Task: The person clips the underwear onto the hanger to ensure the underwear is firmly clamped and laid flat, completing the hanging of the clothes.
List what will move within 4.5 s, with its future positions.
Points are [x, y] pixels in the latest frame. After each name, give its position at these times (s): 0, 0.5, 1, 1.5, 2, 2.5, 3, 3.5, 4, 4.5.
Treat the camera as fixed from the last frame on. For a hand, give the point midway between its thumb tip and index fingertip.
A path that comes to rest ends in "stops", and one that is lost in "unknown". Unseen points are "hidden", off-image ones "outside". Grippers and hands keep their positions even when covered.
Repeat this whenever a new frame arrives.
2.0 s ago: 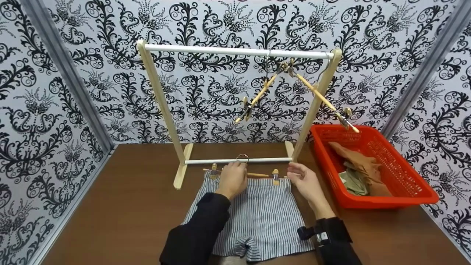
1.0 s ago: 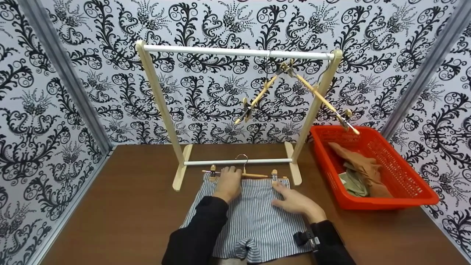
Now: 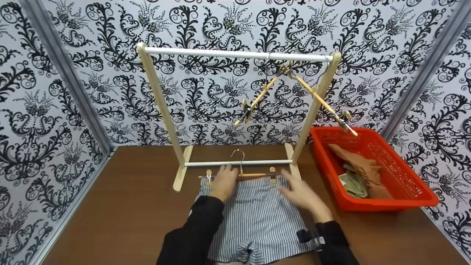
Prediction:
striped boxer shorts: [252, 216] [250, 211] [249, 201] [239, 201] [224, 205] [211, 201] [202, 191] [197, 172] [186, 178] [180, 179]
wooden clip hanger: [242, 174] [244, 166] [241, 157] [231, 157] [217, 163] [206, 153] [197, 136] [185, 107] [172, 89] [167, 84]
left hand: [235, 177] [238, 166] [237, 157] [220, 151] [208, 157] [200, 144] [188, 115] [184, 104] [173, 86] [168, 82]
right hand: [282, 180] [288, 168] [278, 174] [271, 172] [250, 183] [234, 183] [218, 166] [203, 140] [179, 111] [171, 101]

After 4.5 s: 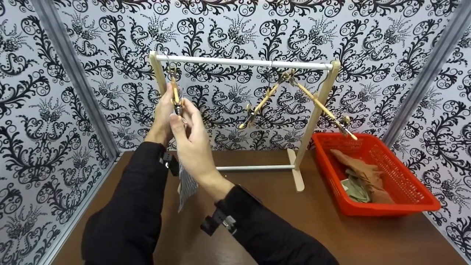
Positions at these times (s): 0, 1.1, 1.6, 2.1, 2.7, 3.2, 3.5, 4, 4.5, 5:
striped boxer shorts: [186, 181] [188, 184] [184, 152] [186, 146] stops
brown boxer briefs with white waistband: [366, 174] [366, 174] [366, 174] [366, 174] [366, 174] [357, 164] [359, 164] [361, 168] [364, 175] [345, 150]
left hand: [176, 89] [176, 94] [176, 91] [198, 91] [344, 189] [357, 196] [361, 194] [359, 196] [355, 189] [324, 164]
right hand: [180, 107] [177, 113] [188, 133] [263, 173] [333, 160] [358, 180] [367, 188] [370, 189] [371, 167] [354, 136]

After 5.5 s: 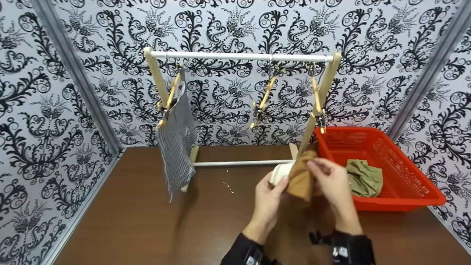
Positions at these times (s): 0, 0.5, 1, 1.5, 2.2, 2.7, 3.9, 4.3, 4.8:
brown boxer briefs with white waistband: [300, 177] [262, 196] [259, 208] [261, 216] [252, 213] [258, 197] [262, 210] [260, 210] [255, 211]
left hand: [289, 176] [257, 172] [260, 178] [263, 182] [225, 167] [211, 168] [217, 186] [215, 191] [213, 185]
right hand: [310, 163] [286, 184] [276, 181] [268, 197] [291, 206] [314, 188] [312, 184] [305, 184] [301, 184]

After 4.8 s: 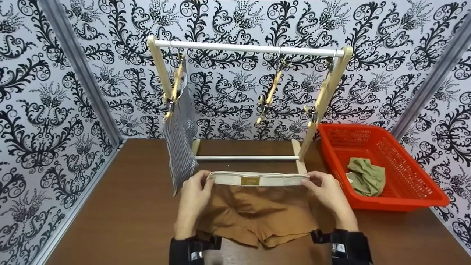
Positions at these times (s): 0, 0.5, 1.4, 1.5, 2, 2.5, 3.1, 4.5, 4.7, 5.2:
brown boxer briefs with white waistband: [259, 208] [260, 208] [257, 208] [258, 209] [261, 214] [262, 215] [261, 214] [279, 220] stops
left hand: [215, 180] [215, 177] [244, 211] [246, 212] [248, 218] [249, 219] [249, 218] [296, 129] [301, 122] [305, 119]
right hand: [304, 181] [303, 182] [283, 212] [282, 213] [283, 213] [283, 214] [284, 218] [325, 106] [319, 96] [318, 93]

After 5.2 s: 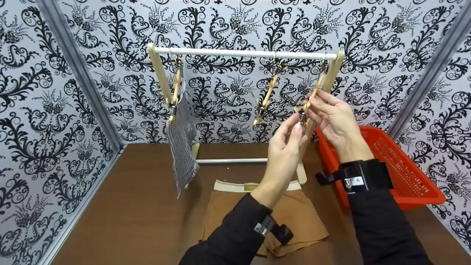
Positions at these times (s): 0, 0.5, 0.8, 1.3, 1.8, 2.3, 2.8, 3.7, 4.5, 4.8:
wooden clip hanger: [316, 90] [311, 89] [303, 94] [290, 124] [287, 148] [289, 151] [279, 152] [258, 172] [255, 193] [256, 193]
left hand: [300, 121] [296, 120] [294, 133] [283, 171] [284, 193] [286, 196] [283, 196] [218, 167] [213, 168] [214, 168]
right hand: [313, 95] [312, 92] [304, 101] [290, 133] [288, 156] [290, 160] [282, 165] [271, 190] [275, 206] [274, 205]

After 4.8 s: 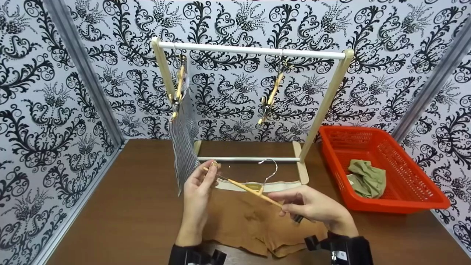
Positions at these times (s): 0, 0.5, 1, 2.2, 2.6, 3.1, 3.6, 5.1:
wooden clip hanger: [258, 193] [254, 179] [255, 175] [263, 176] stops
left hand: [216, 166] [209, 164] [207, 164] [218, 172] [220, 174] [226, 173] stops
right hand: [277, 205] [292, 181] [297, 181] [305, 176] [306, 177] [298, 174] [292, 179] [294, 174]

